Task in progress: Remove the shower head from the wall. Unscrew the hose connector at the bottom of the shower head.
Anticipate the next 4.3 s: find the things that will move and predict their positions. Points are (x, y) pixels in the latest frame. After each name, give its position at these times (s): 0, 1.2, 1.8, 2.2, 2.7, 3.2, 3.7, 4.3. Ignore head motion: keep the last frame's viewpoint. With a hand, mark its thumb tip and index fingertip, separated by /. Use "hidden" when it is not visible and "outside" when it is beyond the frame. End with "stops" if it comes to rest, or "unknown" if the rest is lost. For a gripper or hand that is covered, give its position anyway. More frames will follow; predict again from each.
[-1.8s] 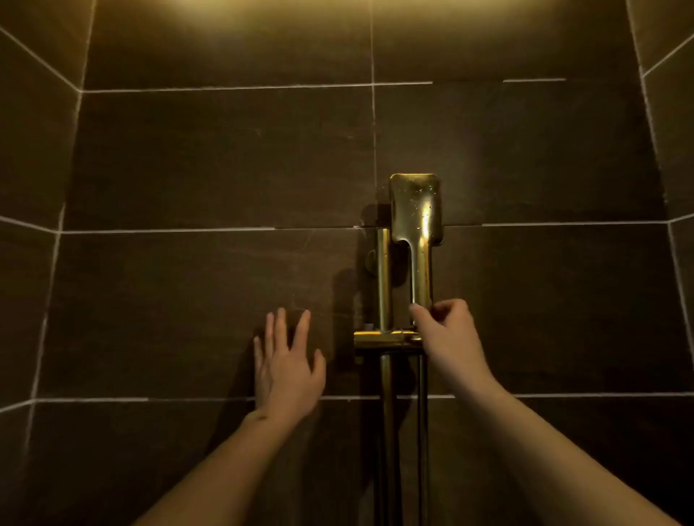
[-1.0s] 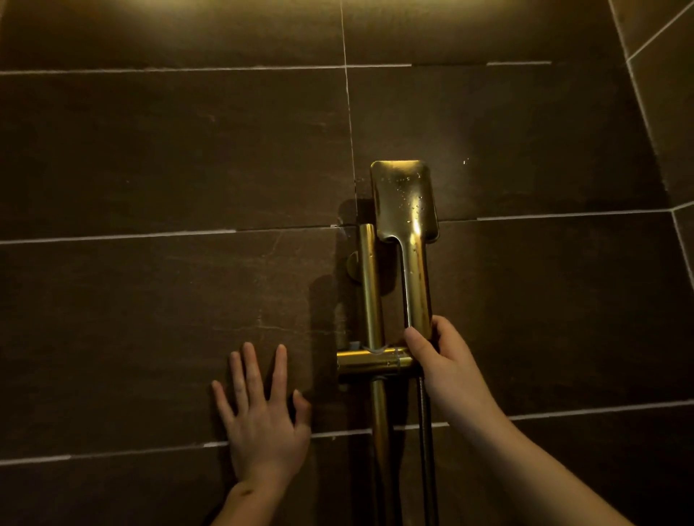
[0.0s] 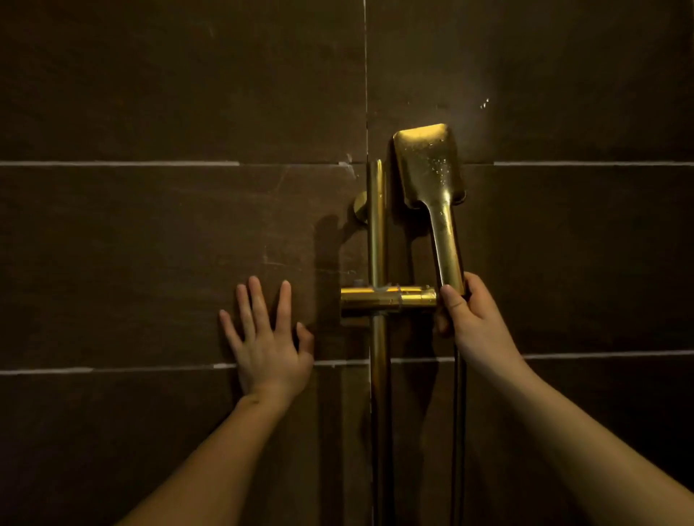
gold handheld shower head: (437, 202) outside outside outside outside outside outside outside
left hand: (298, 329)/(282, 287) outside outside outside outside outside unknown
right hand: (443, 288)/(433, 281) outside outside unknown

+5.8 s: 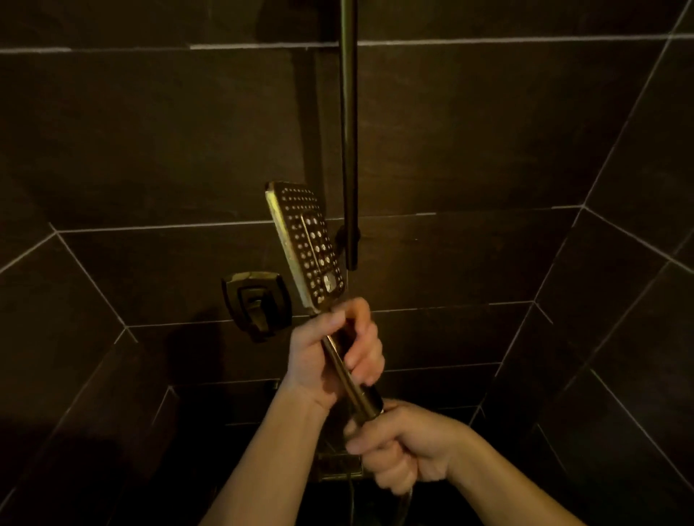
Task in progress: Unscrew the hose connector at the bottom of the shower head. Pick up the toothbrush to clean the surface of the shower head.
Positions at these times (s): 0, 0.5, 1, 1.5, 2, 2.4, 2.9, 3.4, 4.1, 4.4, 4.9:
gold handheld shower head: (326, 297) (328, 288) (331, 286) (360, 311) (349, 326) (326, 317) (338, 290) (345, 300) (304, 259) (288, 251) (274, 165)
metal shower hose: (402, 508) (355, 499) (394, 498) (394, 493) (397, 500) (396, 500) (412, 476) (392, 497) (413, 414) (422, 368) (405, 263)
left hand: (362, 306)/(366, 330) (378, 291)/(378, 311) (381, 288)/(377, 318) (399, 332)/(410, 339) (388, 349)/(381, 354) (367, 316)/(369, 337) (385, 315)/(388, 309) (364, 302)/(368, 315) (348, 271)/(327, 307) (328, 253)/(313, 293) (324, 177)/(301, 216)
right hand: (344, 445)/(384, 430) (356, 409)/(361, 411) (349, 408)/(365, 417) (360, 435)/(369, 435) (361, 436)/(372, 439) (355, 420)/(368, 425) (366, 417)/(395, 412) (344, 385)/(344, 407) (389, 310)/(401, 319) (399, 255)/(407, 265) (409, 133)/(409, 140)

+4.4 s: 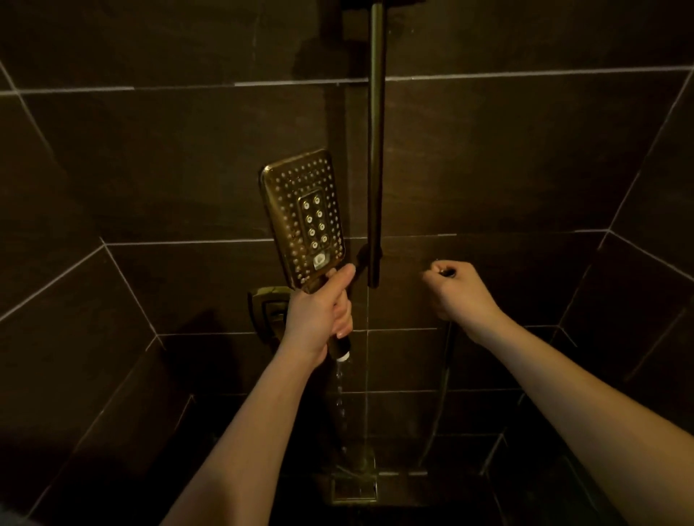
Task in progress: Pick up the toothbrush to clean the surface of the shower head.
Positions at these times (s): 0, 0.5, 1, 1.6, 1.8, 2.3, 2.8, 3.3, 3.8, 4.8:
gold handheld shower head: (318, 268) (308, 190) (302, 11) outside (314, 9) (327, 68) (357, 170) (686, 452) outside outside
metal shower hose: (444, 385) (428, 282) (438, 121) (411, 127) (409, 137) (403, 177) (404, 214) (404, 214) hidden hidden
left hand: (354, 271)/(339, 307) (353, 201)/(332, 236) (355, 34)/(323, 76) (365, 18)/(330, 63) (367, 35)/(337, 76) (375, 90)/(344, 125) (405, 190)/(373, 224) outside/(654, 518) outside outside
right hand: (421, 274)/(429, 284) (432, 161)/(433, 167) outside outside outside (426, 34)/outside (466, 157)/(470, 117) outside unknown

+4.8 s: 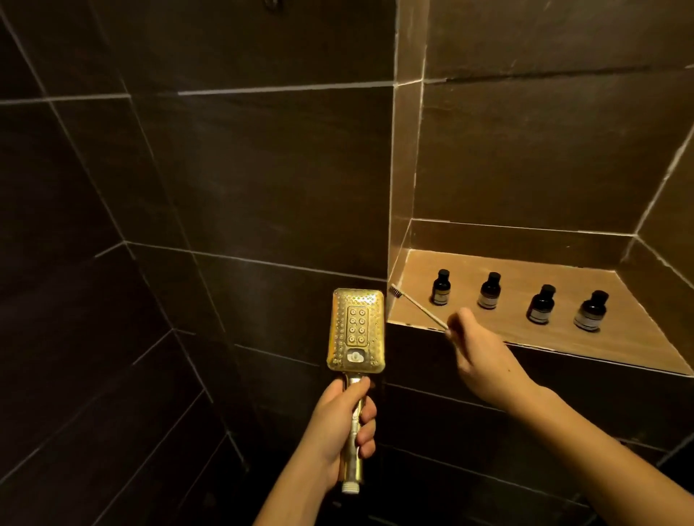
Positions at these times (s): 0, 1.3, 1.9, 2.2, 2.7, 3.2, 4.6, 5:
gold handheld shower head: (356, 364) (337, 406) (326, 411) (329, 415) (323, 414) (311, 409) (295, 410) (302, 418)
toothbrush: (427, 312) (370, 332) (353, 400) (350, 391) (345, 394) (344, 409) (345, 400) (334, 411)
left hand: (372, 383)/(372, 388) (344, 420)/(309, 366) (335, 424)/(302, 373) (335, 431)/(303, 378) (331, 430)/(293, 377) (321, 422)/(282, 375) (298, 417)/(261, 389) (302, 429)/(270, 393)
right hand: (444, 338)/(445, 331) (391, 354)/(356, 315) (380, 418)/(347, 381) (376, 408)/(342, 370) (372, 421)/(338, 377) (384, 456)/(342, 395) (376, 456)/(344, 388) (365, 452)/(332, 395)

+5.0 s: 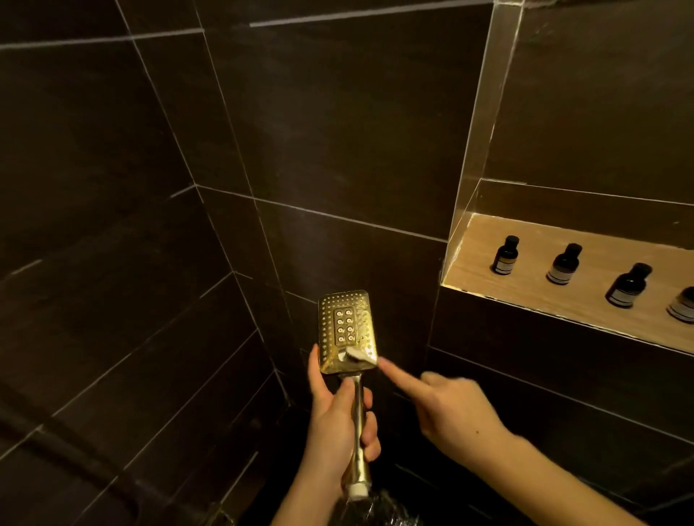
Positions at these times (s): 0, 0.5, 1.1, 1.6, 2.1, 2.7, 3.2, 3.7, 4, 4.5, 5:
gold handheld shower head: (350, 363) (338, 386) (344, 387) (343, 387) (353, 397) (341, 393) (350, 388) (358, 380) (344, 382) (332, 385) (328, 380)
toothbrush: (380, 363) (389, 347) (403, 332) (390, 392) (402, 340) (378, 361) (388, 359) (383, 324) (350, 313) (320, 327) (323, 328)
left hand: (349, 374)/(321, 336) (345, 402)/(314, 347) (347, 403)/(320, 349) (346, 402)/(319, 348) (355, 410)/(327, 354) (340, 403)/(312, 353) (351, 406)/(324, 355) (355, 389)/(325, 344) (353, 395)/(319, 354) (343, 398)/(300, 361) (339, 391)/(301, 359)
right hand: (409, 405)/(383, 346) (431, 371)/(391, 332) (444, 365)/(409, 317) (437, 427)/(394, 376) (439, 371)/(406, 324) (416, 391)/(380, 343) (422, 407)/(388, 350) (407, 368)/(388, 311) (367, 358)/(359, 306) (351, 364)/(332, 309) (356, 359)/(327, 312)

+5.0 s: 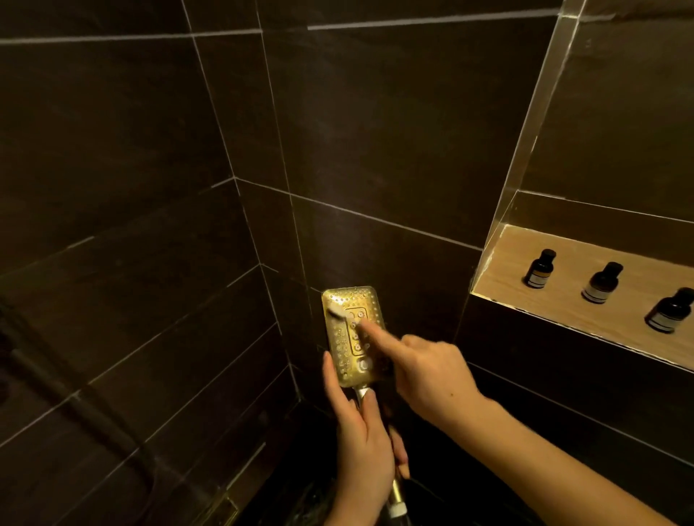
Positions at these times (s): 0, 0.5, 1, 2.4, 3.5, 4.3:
gold handheld shower head: (360, 373) (357, 373) (356, 366) (357, 347) (360, 340) (376, 361)
toothbrush: (359, 322) (389, 294) (380, 303) (406, 333) (424, 345) (395, 348)
left hand: (368, 386)/(337, 350) (361, 384)/(325, 348) (360, 375)/(323, 337) (363, 364)/(330, 315) (367, 349)/(334, 308) (399, 370)/(347, 324)
right hand: (388, 356)/(363, 307) (411, 332)/(387, 286) (412, 335)/(383, 288) (450, 357)/(409, 320) (462, 387)/(432, 335) (430, 388)/(402, 332)

